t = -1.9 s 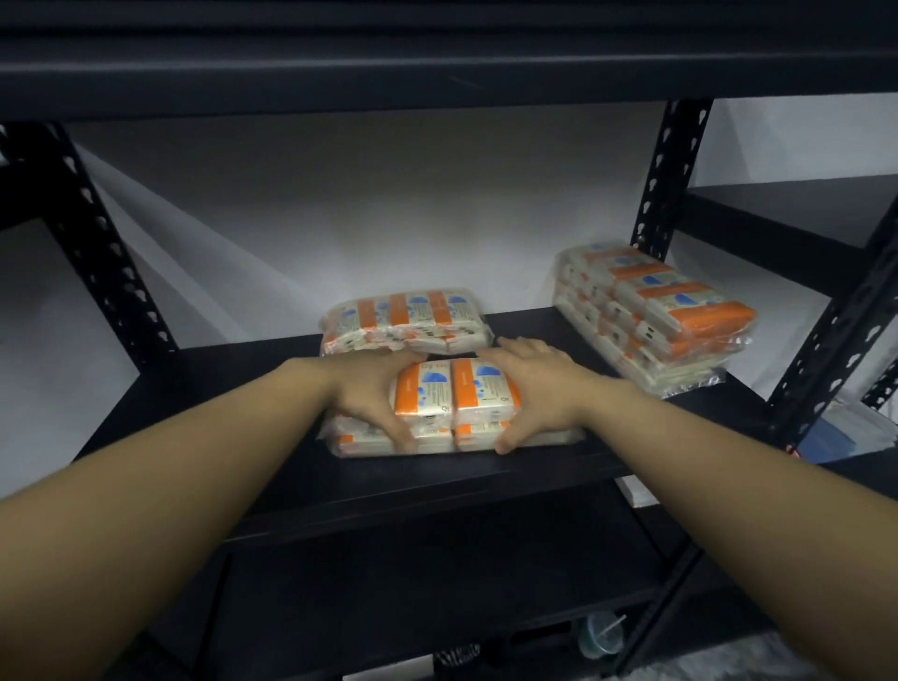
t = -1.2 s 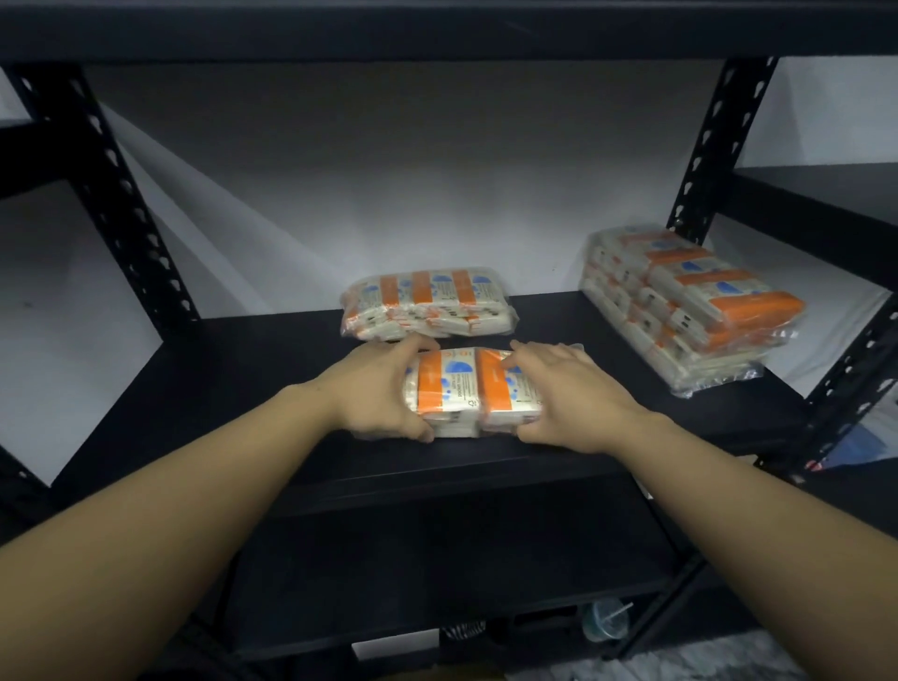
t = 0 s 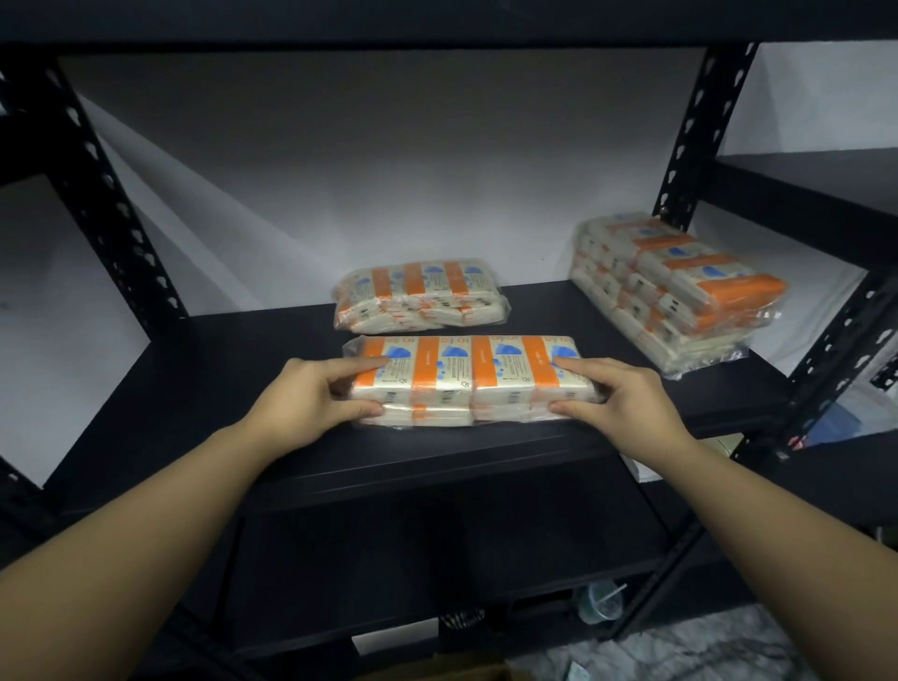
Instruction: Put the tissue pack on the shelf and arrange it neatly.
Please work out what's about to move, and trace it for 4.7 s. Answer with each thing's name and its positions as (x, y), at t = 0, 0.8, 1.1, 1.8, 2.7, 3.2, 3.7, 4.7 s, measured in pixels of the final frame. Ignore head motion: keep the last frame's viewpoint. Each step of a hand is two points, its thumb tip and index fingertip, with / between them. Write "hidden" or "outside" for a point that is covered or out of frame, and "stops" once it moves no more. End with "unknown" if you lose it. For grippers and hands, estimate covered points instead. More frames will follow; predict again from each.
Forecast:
long orange and white tissue pack: (467, 378) (685, 187) (726, 194) (718, 201) (710, 205) (703, 206) (698, 209) (707, 203)
left hand: (377, 414)/(386, 357) (539, 212)/(554, 168) (597, 205)/(615, 165) (606, 202)/(617, 174) (627, 231)/(660, 189) (631, 227)/(641, 186) (640, 244)/(611, 222) (660, 247)/(629, 218)
right hand: (555, 414)/(556, 363) (754, 251)/(783, 202) (781, 257)/(817, 217) (734, 275)/(763, 234) (711, 278)/(732, 230) (712, 261)/(731, 228) (667, 198)/(704, 164) (669, 217)/(703, 161)

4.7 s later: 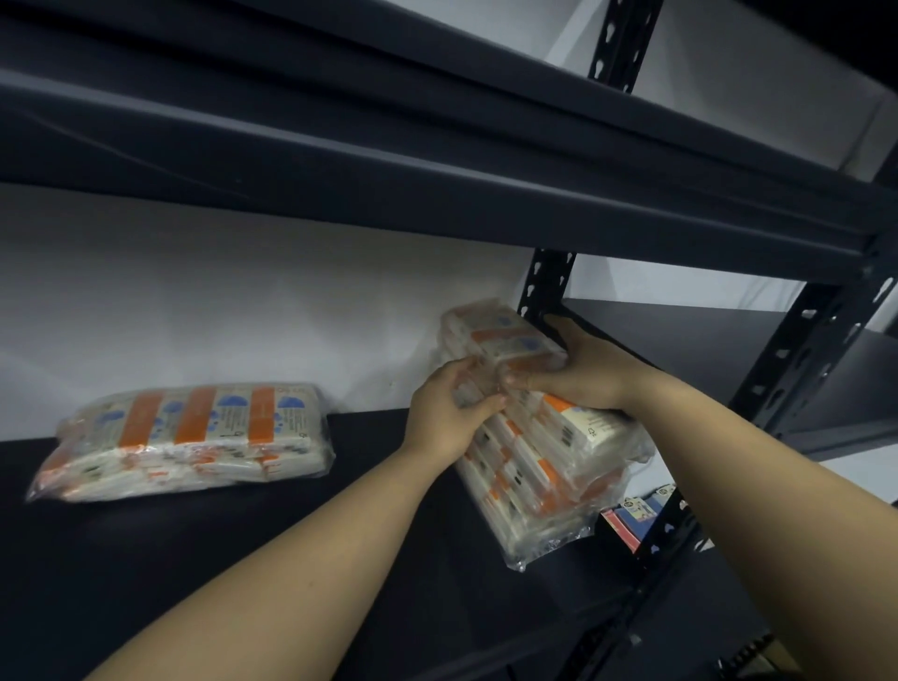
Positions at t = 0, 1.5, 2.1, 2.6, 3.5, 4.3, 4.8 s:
long orange and white tissue pack: (540, 379) (522, 387) (535, 398) stops
rounded orange and white tissue pack: (189, 441) (189, 441) (224, 467) (306, 528) (549, 316) (541, 330) (546, 333)
left hand: (505, 399)/(476, 358) (493, 439)/(459, 383) (267, 493)/(267, 417) (240, 575)/(235, 464) (493, 313)/(477, 283) (486, 318)/(466, 292) (489, 373)/(475, 375)
right hand: (508, 375)/(545, 312) (482, 382)/(517, 322) (353, 524)/(390, 445) (348, 604)/(391, 488) (576, 386)/(627, 320) (571, 379)/(615, 330) (562, 416)/(629, 344)

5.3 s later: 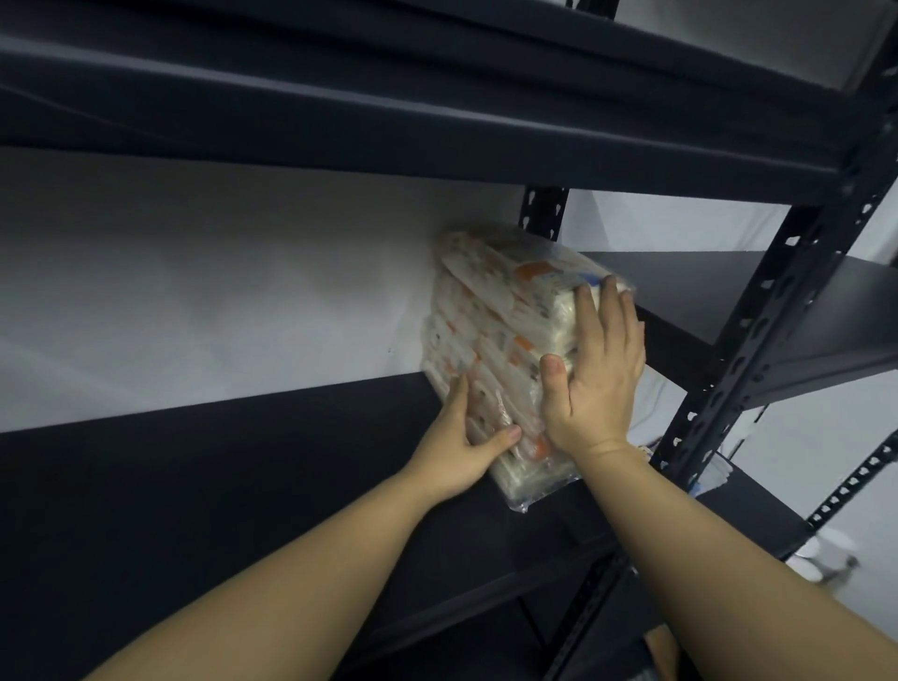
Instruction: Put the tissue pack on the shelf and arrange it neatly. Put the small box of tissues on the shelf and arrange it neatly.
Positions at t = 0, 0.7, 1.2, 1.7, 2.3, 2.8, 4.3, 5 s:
left hand: (522, 430)/(466, 369) (522, 433)/(470, 369) (515, 429)/(464, 377) (493, 473)/(453, 411) (275, 660)/(259, 565) outside outside outside
right hand: (554, 339)/(584, 286) (555, 387)/(613, 342) (544, 384)/(596, 339) (552, 476)/(601, 427) (335, 653)/(364, 575) outside outside outside

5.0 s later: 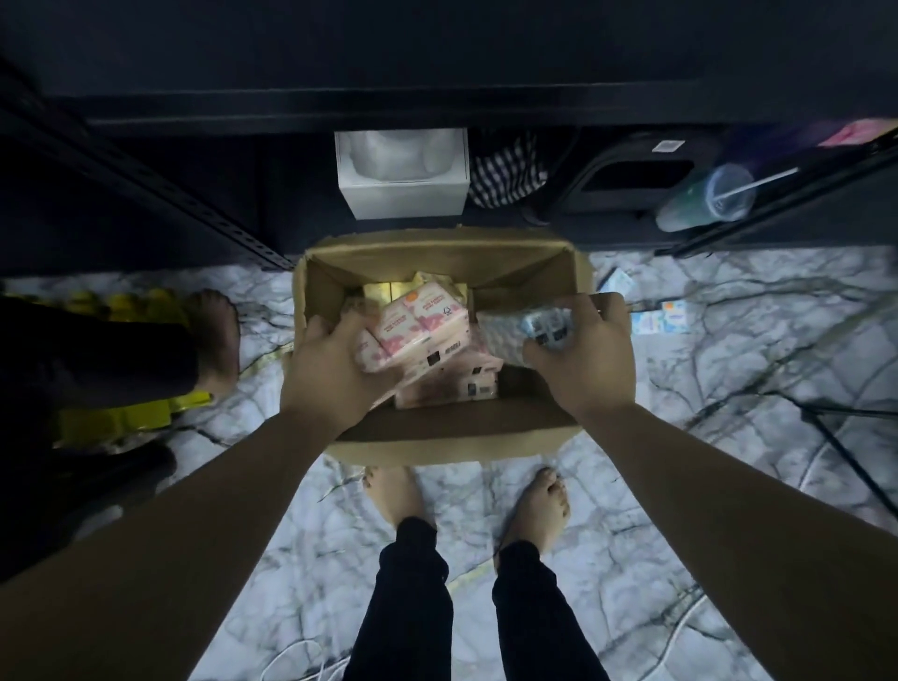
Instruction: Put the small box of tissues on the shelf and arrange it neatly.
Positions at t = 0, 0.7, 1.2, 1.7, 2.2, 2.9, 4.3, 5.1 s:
left hand: (407, 377)/(379, 327) (301, 339)/(155, 106) unknown

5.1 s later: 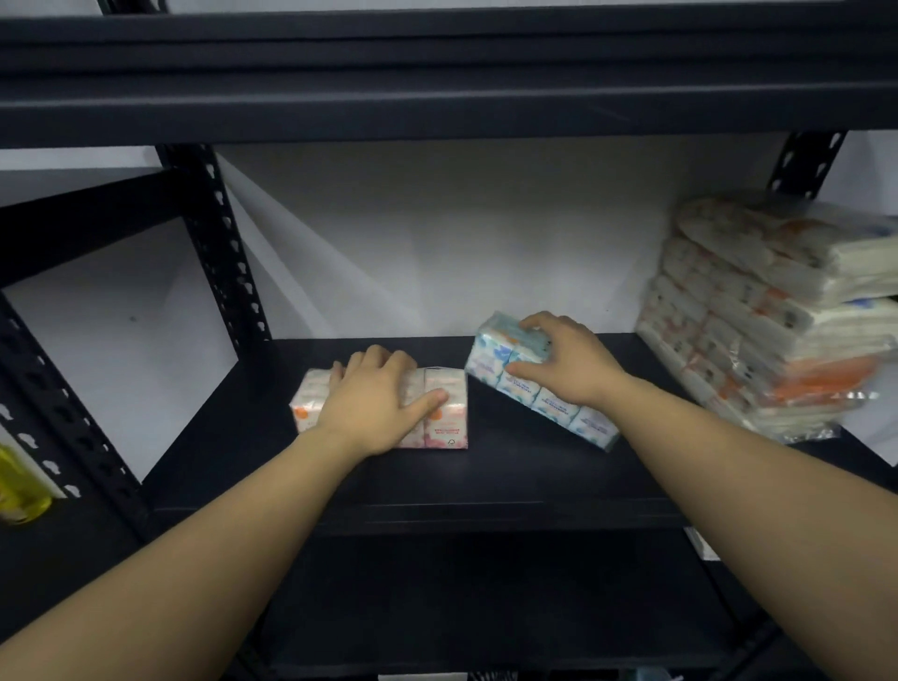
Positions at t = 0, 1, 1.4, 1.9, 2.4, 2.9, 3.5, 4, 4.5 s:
pink pocket tissue pack: (382, 407) (434, 411) (434, 411) (388, 407) (384, 397) (389, 370) (403, 326) (399, 328) (386, 342)
blue pocket tissue pack: (542, 382) (589, 351) (564, 350) (554, 388) (552, 378) (550, 369) (546, 365) (543, 368) (538, 381)
left hand: (444, 391)/(414, 368) (576, 304)/(572, 277) (529, 302)/(504, 315) (487, 390)/(454, 366) (437, 423)/(418, 360) (438, 394)/(415, 342) (437, 347)/(420, 309) (432, 346)/(417, 301) (418, 473)/(407, 435)
right hand: (508, 369)/(522, 327) (556, 427)/(624, 351) (578, 412)/(606, 352) (553, 406)/(571, 354) (537, 392)/(538, 345) (529, 390)/(538, 330) (529, 385)/(535, 329) (535, 389)/(535, 332) (487, 459)/(520, 411)

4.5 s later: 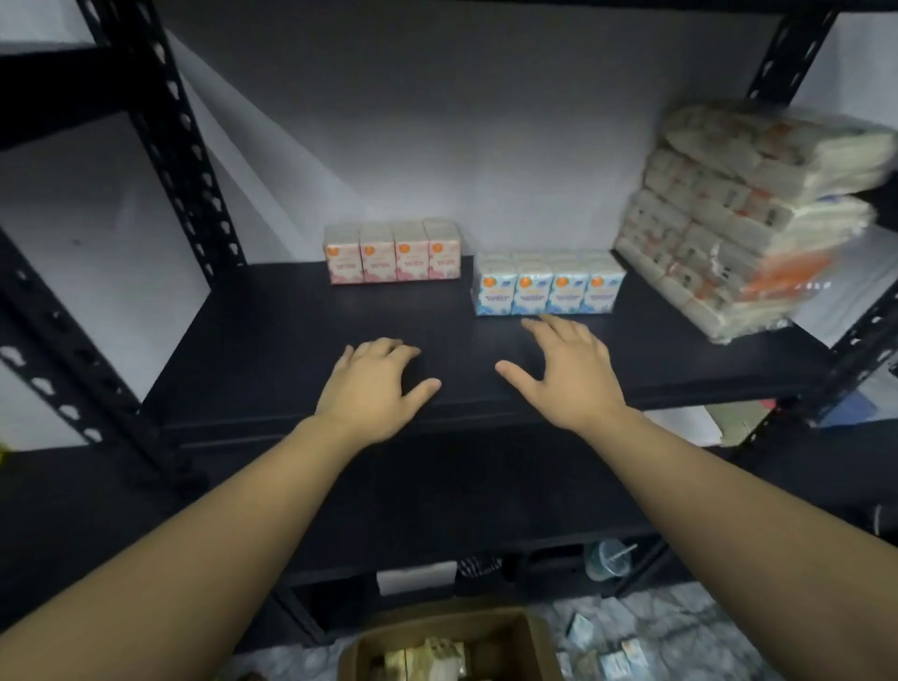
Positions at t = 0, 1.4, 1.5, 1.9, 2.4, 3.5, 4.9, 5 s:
pink pocket tissue pack: hidden outside outside outside outside outside (403, 327) (385, 313)
blue pocket tissue pack: hidden outside outside outside outside (495, 679) (564, 335) (539, 324)
left hand: (436, 377)/(416, 346) outside outside outside outside/(401, 667) outside/(413, 649) (339, 269)/(317, 265) (328, 267)/(300, 255)
right hand: (502, 359)/(527, 316) outside outside outside outside outside/(505, 664) (550, 321)/(567, 289) (521, 310)/(537, 279)

